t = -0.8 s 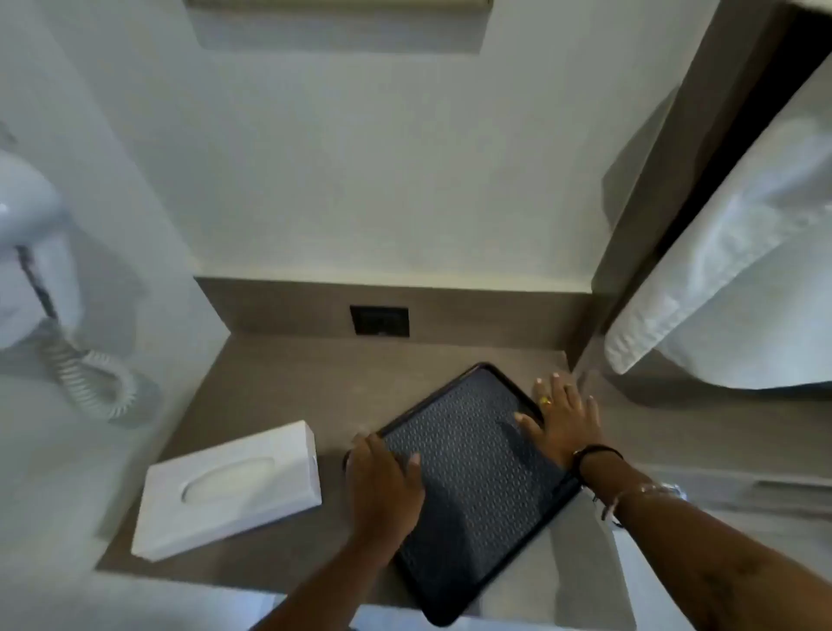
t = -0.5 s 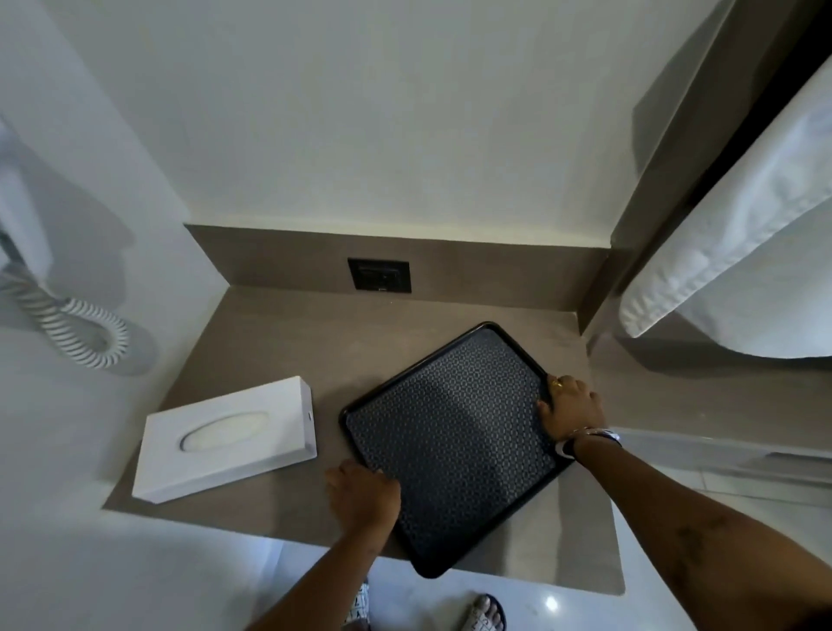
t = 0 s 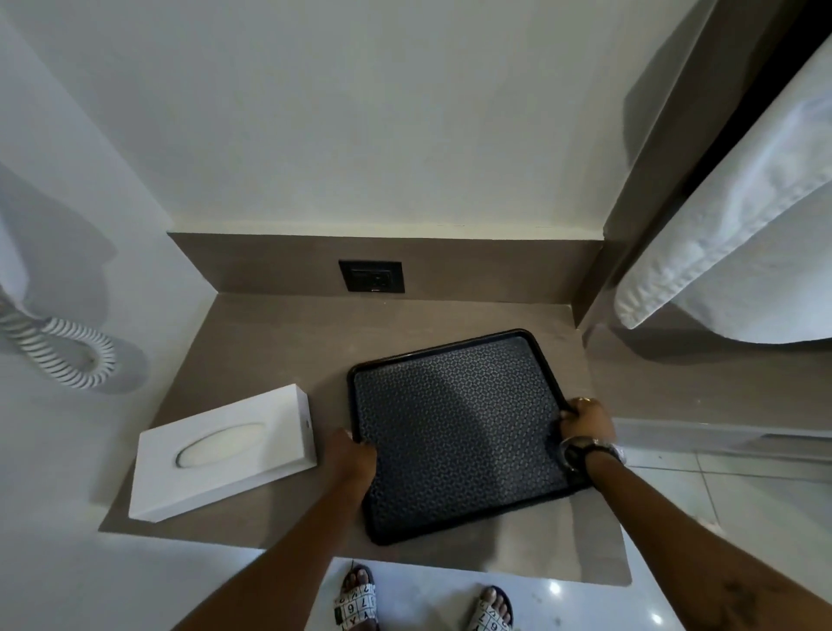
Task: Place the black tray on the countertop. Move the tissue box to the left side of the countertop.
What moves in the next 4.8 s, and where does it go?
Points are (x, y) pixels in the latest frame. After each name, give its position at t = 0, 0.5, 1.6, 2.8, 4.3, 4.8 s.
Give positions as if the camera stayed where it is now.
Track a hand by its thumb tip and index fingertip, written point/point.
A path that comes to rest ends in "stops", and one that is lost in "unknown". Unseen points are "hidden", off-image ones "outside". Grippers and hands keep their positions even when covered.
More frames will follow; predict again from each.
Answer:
black textured tray: (460, 429) (448, 431) (448, 427) (447, 360) stops
white tissue box: (222, 449) (222, 449) (222, 449) (222, 449) (214, 339) (212, 331)
left hand: (366, 445)/(366, 450) (348, 416)/(350, 423) (411, 551)/(392, 487) (411, 442)/(389, 398) (246, 361)/(184, 330) (244, 345)/(191, 326)
right hand: (566, 417)/(563, 412) (554, 450)/(559, 443) (446, 548)/(480, 493) (441, 456)/(466, 410) (286, 514)/(318, 450) (290, 516)/(319, 448)

